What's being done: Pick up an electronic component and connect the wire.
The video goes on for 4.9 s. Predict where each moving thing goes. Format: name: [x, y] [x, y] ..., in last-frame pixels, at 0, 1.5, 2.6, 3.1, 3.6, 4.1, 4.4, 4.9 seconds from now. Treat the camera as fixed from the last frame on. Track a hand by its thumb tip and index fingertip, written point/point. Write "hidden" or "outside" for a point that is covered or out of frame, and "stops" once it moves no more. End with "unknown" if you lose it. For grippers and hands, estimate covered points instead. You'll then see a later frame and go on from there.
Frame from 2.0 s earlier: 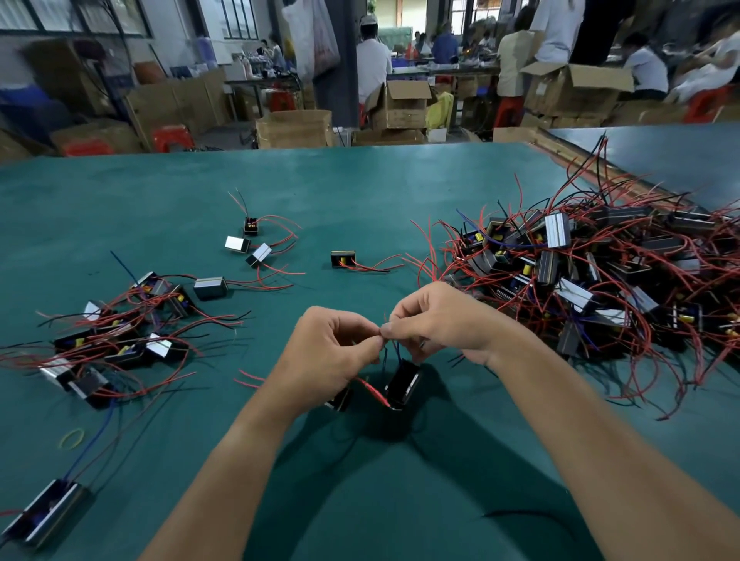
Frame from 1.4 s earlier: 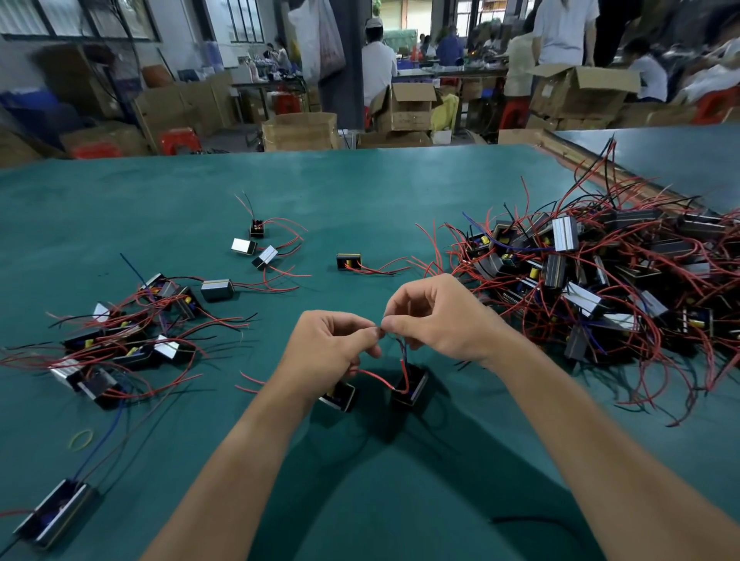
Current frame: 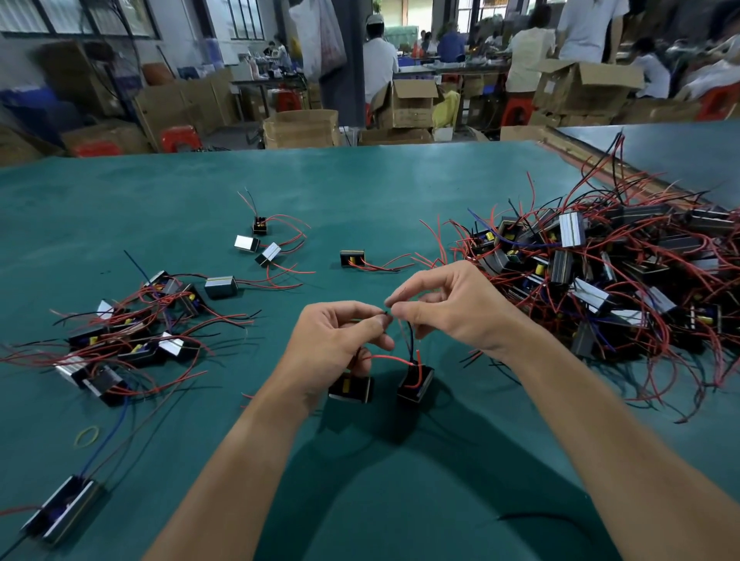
small black module with yellow part and red wires: [350, 387] [367, 388] [354, 384] stops
left hand: [385, 318]/[389, 325] [424, 338]/[408, 340] [389, 318]/[391, 333] [393, 320]/[399, 336] [401, 327]/[392, 335] [394, 327]/[390, 333] stops
right hand: [389, 312]/[387, 307] [382, 322]/[396, 322] [390, 307]/[396, 314] [399, 315]/[400, 325] [396, 319]/[395, 331] [393, 313]/[396, 323] [394, 310]/[399, 320] [397, 308]/[401, 317]

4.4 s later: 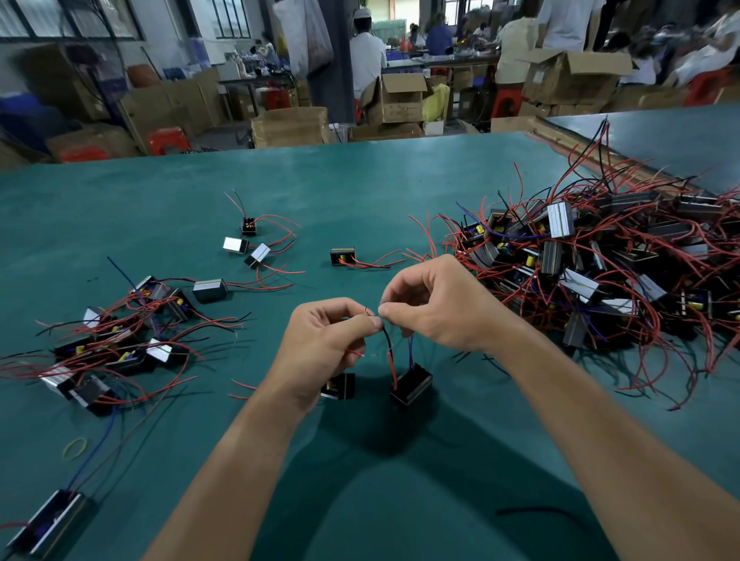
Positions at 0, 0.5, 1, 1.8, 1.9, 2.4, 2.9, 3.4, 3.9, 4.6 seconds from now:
small black module with yellow part and red wires: [339, 386] [338, 383] [331, 385] [329, 388] [329, 389] [317, 408] [325, 407] [334, 402] stops
left hand: [381, 323]/[376, 332] [382, 321]/[372, 330] [374, 327]/[364, 332] [373, 311]/[365, 318] [372, 311]/[373, 321] [392, 355]/[379, 370] [389, 349]/[387, 350] [398, 326]/[398, 339] [396, 329]/[387, 337] [403, 328]/[388, 341]
right hand: [382, 308]/[387, 317] [385, 305]/[389, 315] [376, 312]/[376, 312] [382, 312]/[382, 316] [380, 314]/[380, 316] [381, 348]/[365, 324] [380, 327]/[389, 332] [382, 316]/[386, 314] [383, 312]/[386, 327] [385, 317]/[386, 331]

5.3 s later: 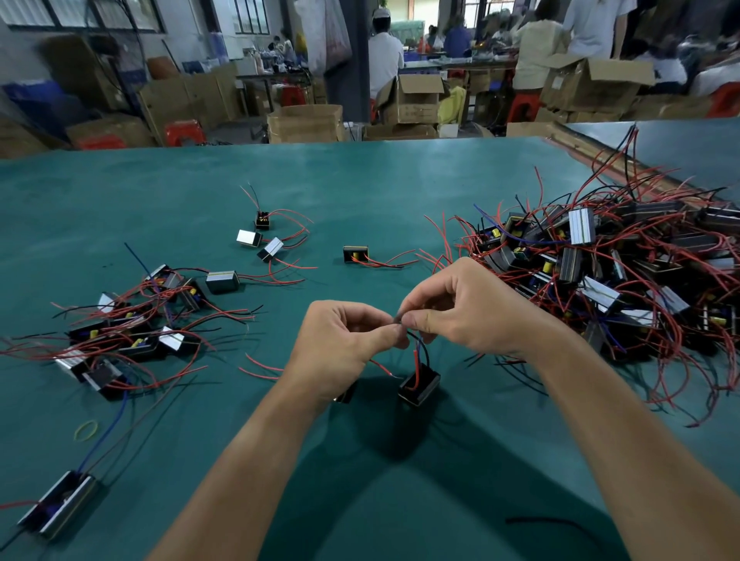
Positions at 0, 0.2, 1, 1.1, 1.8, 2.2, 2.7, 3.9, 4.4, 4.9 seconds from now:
left hand: [405, 331]/[404, 333] [406, 336]/[406, 338] [411, 330]/[415, 337] [415, 333]/[414, 337] [411, 335]/[402, 342] [403, 325]/[403, 331] [386, 310]/[387, 319] [389, 314]/[394, 324] [404, 339]/[400, 361] [400, 333]/[381, 320]
right hand: [404, 316]/[399, 325] [406, 323]/[401, 333] [421, 330]/[423, 345] [421, 330]/[423, 345] [404, 327]/[404, 322] [395, 311]/[403, 324] [387, 301]/[389, 294] [392, 300]/[408, 327] [388, 325]/[394, 326] [391, 319]/[398, 329]

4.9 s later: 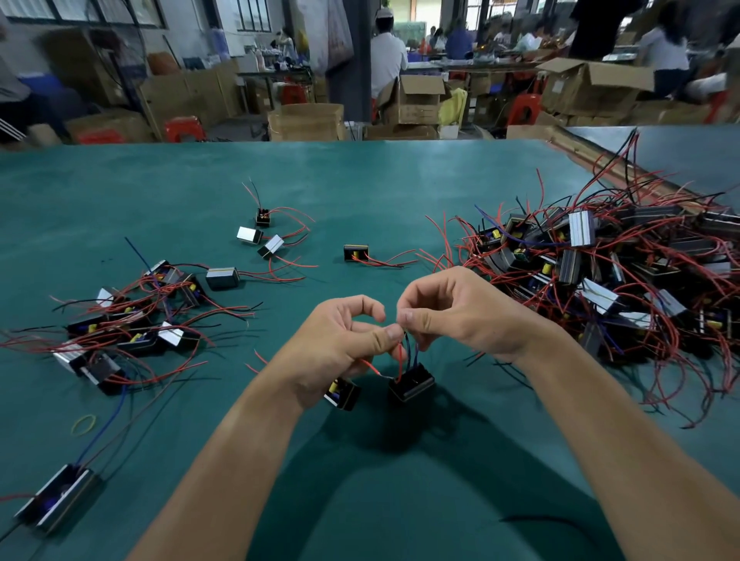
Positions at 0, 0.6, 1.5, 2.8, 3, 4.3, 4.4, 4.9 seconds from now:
small black module with yellow part and red wires: [341, 393] [348, 391] [335, 369] [348, 378] stops
left hand: [403, 329]/[383, 317] [402, 327]/[389, 325] [371, 329]/[374, 326] [368, 294]/[387, 285] [370, 296]/[394, 292] [374, 320]/[410, 321] [376, 320]/[413, 321] [373, 311]/[395, 318]
right hand: [394, 316]/[401, 325] [395, 316]/[404, 315] [405, 273]/[402, 301] [388, 310]/[388, 314] [381, 309]/[381, 315] [382, 302]/[387, 292] [383, 303]/[388, 292] [387, 306]/[398, 308]

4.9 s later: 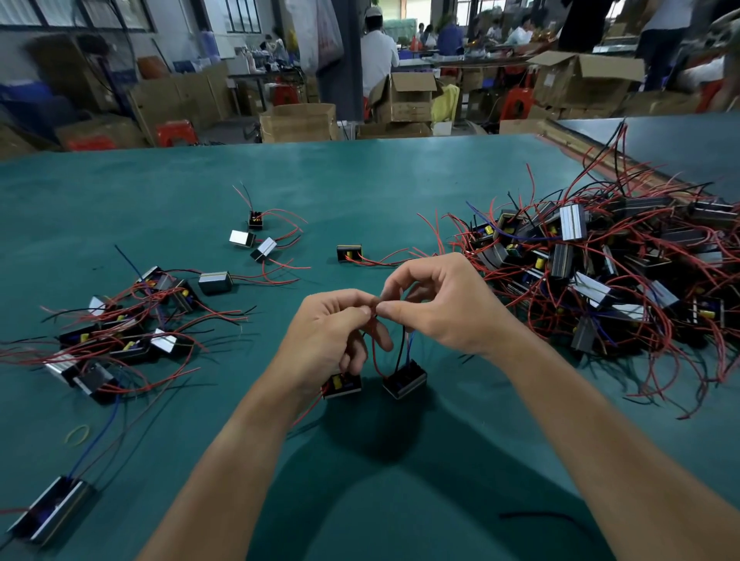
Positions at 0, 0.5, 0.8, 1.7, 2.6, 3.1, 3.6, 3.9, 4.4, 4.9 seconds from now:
left hand: [364, 312]/[386, 318] [374, 302]/[379, 318] [375, 304]/[381, 311] [371, 306]/[375, 317] [370, 305]/[376, 319] [378, 308]/[387, 315] [378, 308]/[378, 321] [368, 304]/[369, 312] [385, 323]/[383, 333] [380, 310]/[374, 322]

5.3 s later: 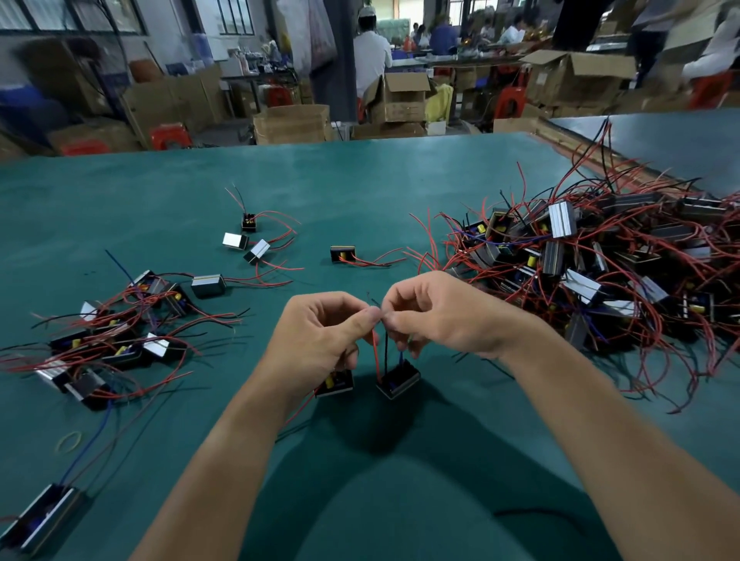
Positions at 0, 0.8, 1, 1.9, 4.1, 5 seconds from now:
small black module with yellow part and red wires: [333, 382] [333, 385] [328, 382] [309, 376] hidden hidden
black module with red, black and blue wires: [398, 379] [385, 390] [384, 382] [351, 367] hidden hidden
small bunch of wired modules: [114, 337] [114, 337] [114, 337] [114, 337] [86, 328] [172, 317]
left hand: [376, 310]/[375, 325] [363, 300]/[362, 304] [358, 292]/[356, 303] [313, 260]/[312, 281] [334, 323]/[343, 299] [354, 334]/[372, 322]
right hand: [382, 320]/[387, 327] [358, 358]/[370, 346] [364, 338]/[382, 347] [323, 380]/[329, 330] [99, 381]/[72, 356] [170, 372]/[164, 341]

